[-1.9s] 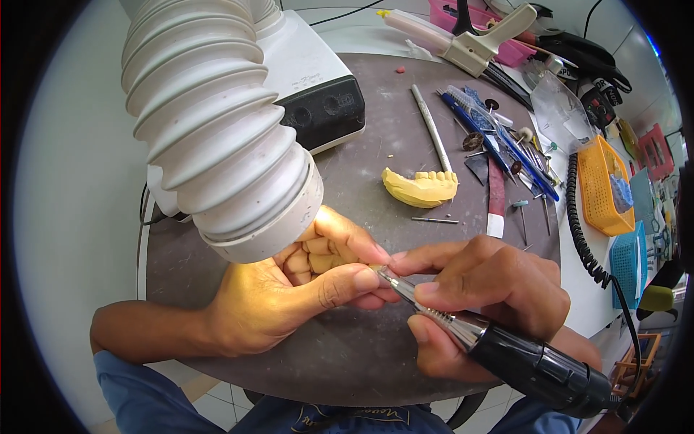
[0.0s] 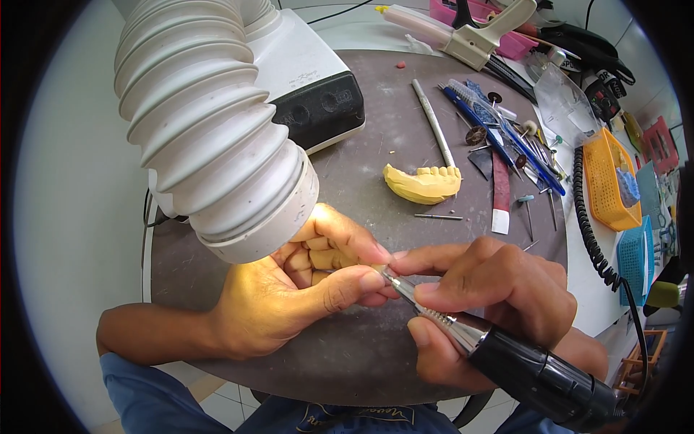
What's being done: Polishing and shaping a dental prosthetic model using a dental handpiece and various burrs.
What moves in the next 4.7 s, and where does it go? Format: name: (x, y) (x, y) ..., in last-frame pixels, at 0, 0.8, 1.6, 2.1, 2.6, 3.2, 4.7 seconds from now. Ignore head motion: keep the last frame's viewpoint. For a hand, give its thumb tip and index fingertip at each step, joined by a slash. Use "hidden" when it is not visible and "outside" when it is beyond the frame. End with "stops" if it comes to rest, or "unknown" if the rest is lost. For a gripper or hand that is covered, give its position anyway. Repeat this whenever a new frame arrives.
black and silver dental handpiece: (507, 359) (518, 345) (507, 353) (506, 354) (511, 356) (510, 351) (513, 337)
right hand: (405, 320)/(435, 288) (421, 329)/(454, 286) (410, 320)/(432, 287) (410, 320)/(426, 288) (415, 321)/(425, 288) (412, 322)/(424, 285) (414, 313)/(428, 284)

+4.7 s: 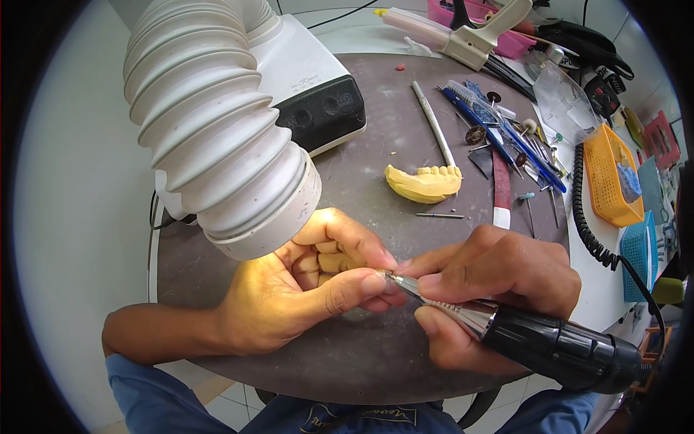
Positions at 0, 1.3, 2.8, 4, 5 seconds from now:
black and silver dental handpiece: (520, 334) (520, 347) (527, 346) (532, 352) (564, 347)
small dental crown: (387, 276) (392, 269) (391, 274) (393, 287) (403, 276)
thin metal burr: (391, 278) (397, 274) (398, 279) (400, 291) (429, 285)
left hand: (379, 278)/(378, 258) (381, 271)/(380, 253) (378, 276)/(382, 259) (392, 298)/(389, 273) (381, 282)/(397, 261)
right hand: (423, 311)/(437, 282) (422, 321)/(445, 287) (427, 315)/(443, 287) (428, 329)/(446, 307) (465, 324)/(487, 290)

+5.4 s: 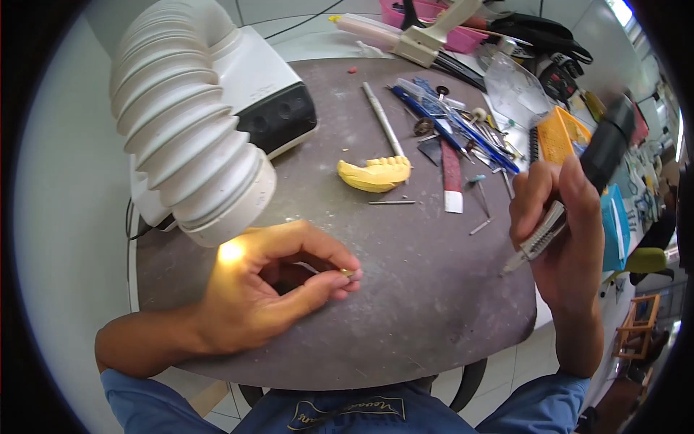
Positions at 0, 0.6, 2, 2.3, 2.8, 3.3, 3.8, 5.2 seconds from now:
black and silver dental handpiece: (580, 184) (575, 243) (524, 273) (519, 261) (523, 265) (536, 273) (543, 283) (519, 307)
small dental crown: (348, 275) (305, 219) (316, 221) stops
yellow dental jaw model: (374, 176) (374, 176) (374, 176) (374, 176) (374, 176) (374, 176) (372, 166) (367, 124)
blue and clear toothbrush: (455, 122) (455, 122) (455, 122) (455, 122) (455, 122) (455, 122) hidden (440, 129)
thin metal burr: (502, 273) (584, 342) (507, 175) (495, 175) (504, 177) hidden hidden hidden
left hand: (340, 276)/(347, 259) (294, 231)/(296, 212) (542, 309)/(522, 281) (547, 294)/(525, 276) (547, 303)/(527, 281) (549, 321)/(530, 286) (547, 333)/(537, 283) (525, 353)/(515, 319)
right hand: (555, 165)/(533, 210) (604, 229)/(575, 195) (510, 253)/(533, 255) (528, 164)/(519, 159) (502, 155)/(506, 170) (504, 128)/(522, 148) (399, 172)/(386, 140) (500, 167)/(500, 154)

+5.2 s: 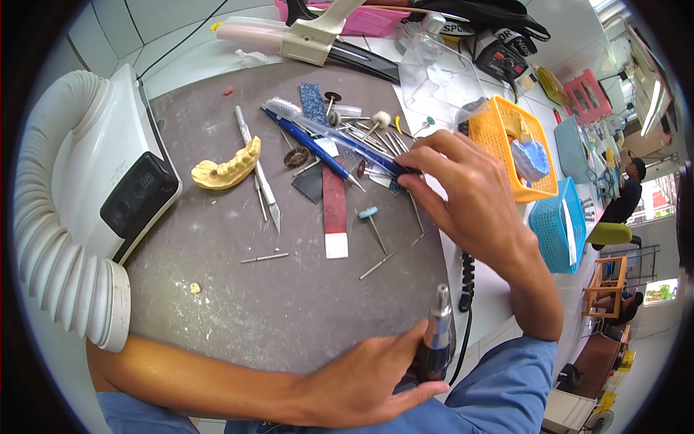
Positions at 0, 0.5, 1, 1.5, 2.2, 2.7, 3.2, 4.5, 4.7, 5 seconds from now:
black and silver dental handpiece: (437, 339) (436, 356) (439, 352) (449, 347) (458, 343) (451, 346) (452, 348) (437, 353) stops
blue and clear toothbrush: (342, 137) (349, 120) (349, 130) (349, 130) (351, 99) (328, 100) (362, 110) (327, 105) (327, 105) (328, 97)
left hand: (441, 389)/(432, 351) (434, 399)/(420, 360) (437, 399)/(427, 354) (447, 394)/(440, 339) (448, 390)/(443, 327) (447, 391)/(440, 331) (445, 392)/(436, 326) (437, 395)/(434, 341) stops
right hand: (412, 180)/(412, 164) (433, 142)/(432, 132) (431, 169)/(421, 161) (372, 192)/(375, 168) (358, 138)/(362, 128) (360, 142)/(345, 131) (414, 133)/(413, 117) (451, 148)/(446, 141) (417, 171)/(421, 161) (388, 138)/(395, 119)

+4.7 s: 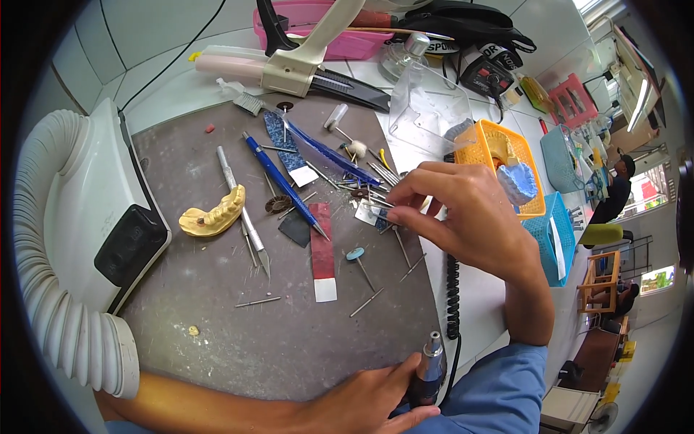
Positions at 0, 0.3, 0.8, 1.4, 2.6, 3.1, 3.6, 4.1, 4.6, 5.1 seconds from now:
black and silver dental handpiece: (428, 374) (431, 375) (433, 382) (426, 389) (427, 392) (440, 376) (442, 368) (443, 359) (443, 360) (440, 347)
blue and clear toothbrush: (309, 140) (310, 130) (311, 116) stops
slim metal burr: hidden hidden hidden hidden hidden hidden hidden hidden (374, 163) (427, 217)
left hand: (430, 413)/(423, 362) (432, 414)/(426, 362) (429, 419)/(416, 374) (437, 425)/(420, 386) (427, 423)/(413, 382) (437, 417)/(427, 371) (442, 403)/(433, 349) (446, 400)/(434, 361) (448, 398)/(438, 360) (448, 391)/(433, 356)
right hand: (402, 207)/(406, 196) (373, 173)/(379, 153) (425, 187)/(406, 179) (429, 202)/(401, 190) (421, 237)/(417, 220) (403, 196)/(400, 187) (340, 172)/(339, 155) (355, 160)/(350, 140) (381, 173)/(385, 168) (433, 216)/(417, 199)

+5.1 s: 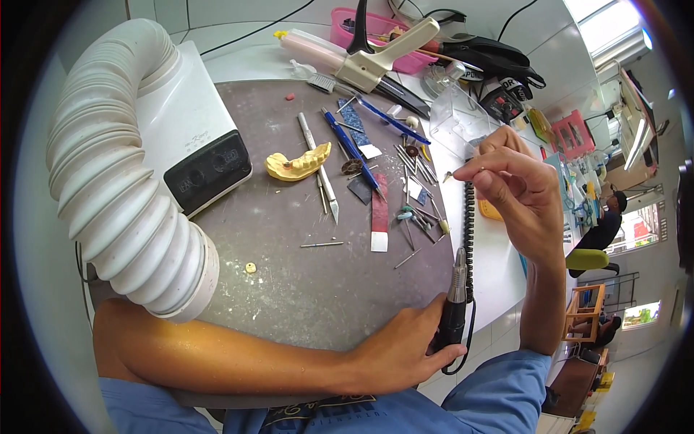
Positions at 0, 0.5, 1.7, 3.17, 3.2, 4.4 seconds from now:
black and silver dental handpiece: (454, 306) (447, 307) (444, 301) (442, 293) (442, 293) (451, 394)
slim metal burr: (464, 179) (453, 232) (431, 221) (426, 225) (426, 225) outside
left hand: (462, 345)/(447, 316) (458, 344)/(445, 314) (462, 335)/(446, 310) (463, 322)/(447, 304) (463, 322)/(448, 303) (435, 401)/(471, 382)
right hand: (469, 177)/(457, 169) (453, 204)/(448, 194) (431, 222)/(421, 204) (436, 287)/(449, 278) (436, 287)/(448, 278) (441, 421)/(414, 412)

